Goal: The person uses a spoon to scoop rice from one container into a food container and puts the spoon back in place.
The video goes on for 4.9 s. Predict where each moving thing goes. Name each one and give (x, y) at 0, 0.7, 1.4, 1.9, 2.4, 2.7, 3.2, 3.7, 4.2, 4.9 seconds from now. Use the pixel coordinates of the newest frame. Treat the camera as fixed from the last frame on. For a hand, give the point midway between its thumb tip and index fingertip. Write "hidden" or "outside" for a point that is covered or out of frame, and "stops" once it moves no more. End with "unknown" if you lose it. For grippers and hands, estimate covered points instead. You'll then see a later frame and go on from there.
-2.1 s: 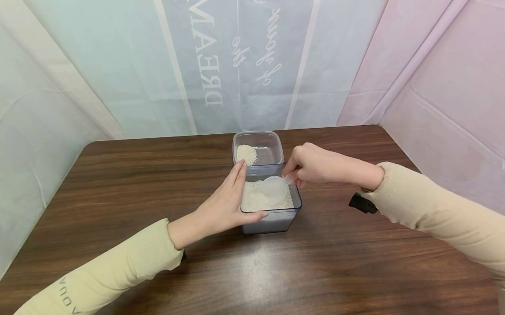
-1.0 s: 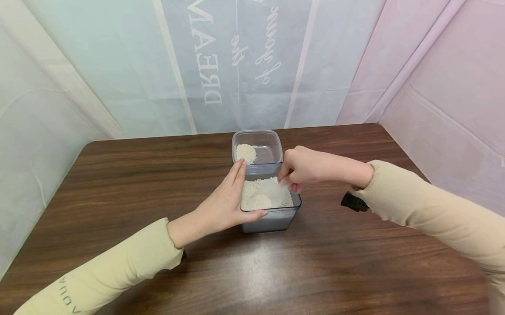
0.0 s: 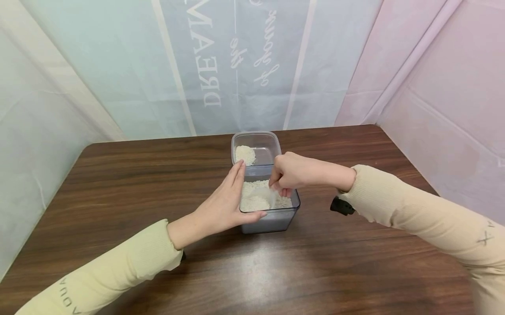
translucent plastic scoop: (263, 195) (264, 196) (265, 195) (267, 192) (268, 191) (270, 190) (273, 187) (274, 185) (277, 180) (281, 168)
right hand: (276, 190) (280, 192) (284, 186) (287, 181) (291, 180) (293, 179) (300, 175) (304, 174) (309, 172) (313, 164)

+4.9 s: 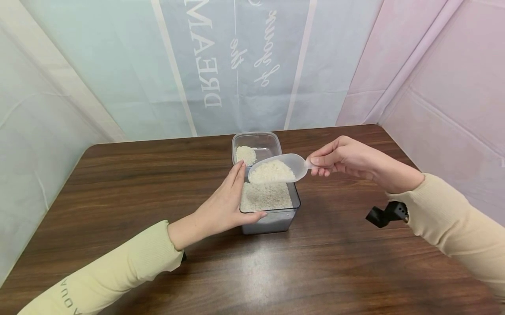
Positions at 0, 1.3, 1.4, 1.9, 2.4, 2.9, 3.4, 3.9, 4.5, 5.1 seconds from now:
translucent plastic scoop: (281, 169) (276, 147) (276, 147) (272, 149) (268, 153) stops
right hand: (314, 164) (308, 147) (307, 147) (301, 148) (295, 150) (293, 150) (291, 150) (290, 151) (291, 149) (291, 146)

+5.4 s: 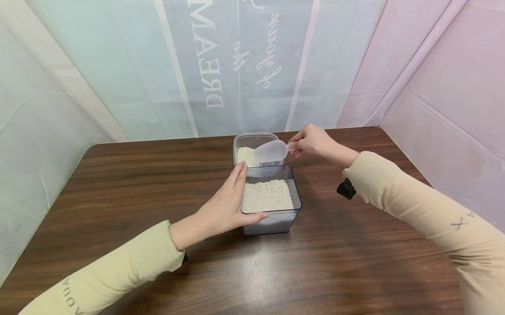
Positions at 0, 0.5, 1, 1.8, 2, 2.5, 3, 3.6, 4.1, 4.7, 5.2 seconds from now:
translucent plastic scoop: (272, 151) (275, 149) (279, 146) (286, 141) (288, 143) (291, 149) (291, 158) (287, 167) (283, 170) (278, 179) (274, 187)
right hand: (294, 146) (298, 144) (303, 141) (313, 136) (315, 138) (321, 142) (322, 150) (316, 158) (309, 161) (305, 169) (299, 173)

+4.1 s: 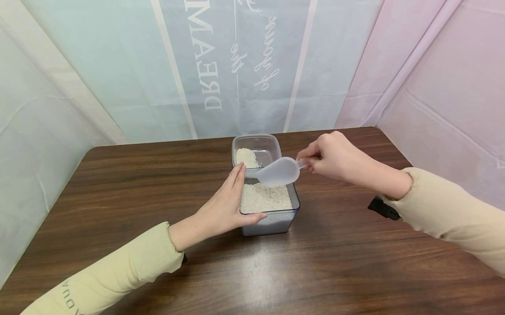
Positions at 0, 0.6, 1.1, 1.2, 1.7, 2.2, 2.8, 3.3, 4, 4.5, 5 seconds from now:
translucent plastic scoop: (280, 171) (275, 181) (272, 188) (271, 188) (267, 186) (266, 185) (266, 192) (266, 198) stops
right hand: (305, 163) (301, 171) (296, 175) (294, 176) (292, 176) (286, 177) (293, 186) (287, 192) stops

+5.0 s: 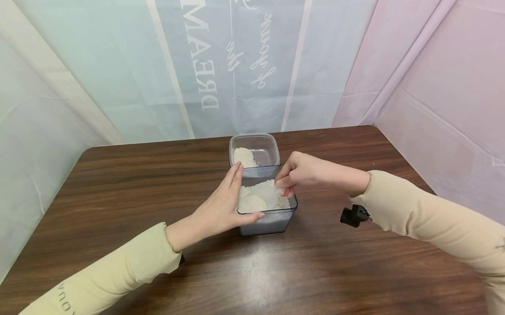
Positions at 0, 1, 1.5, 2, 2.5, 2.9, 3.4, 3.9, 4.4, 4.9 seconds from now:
translucent plastic scoop: (263, 195) (265, 191) (266, 187) (271, 181) (276, 175) (279, 169) (280, 160) (280, 147) (278, 141) (277, 139)
right hand: (281, 188) (289, 179) (293, 176) (300, 172) (307, 166) (312, 161) (315, 154) (315, 145) (309, 141) (306, 139)

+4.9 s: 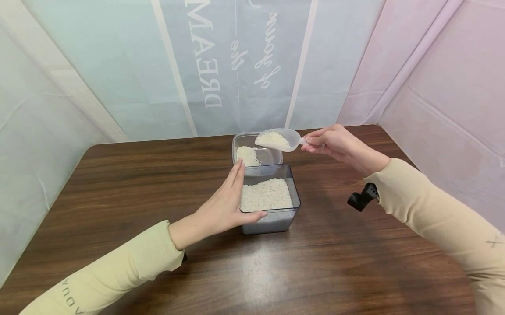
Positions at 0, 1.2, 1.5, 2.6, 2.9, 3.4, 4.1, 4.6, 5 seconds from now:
right hand: (309, 140) (304, 141) (303, 139) (300, 136) (303, 133) (306, 133) (312, 134) (316, 136) (320, 140)

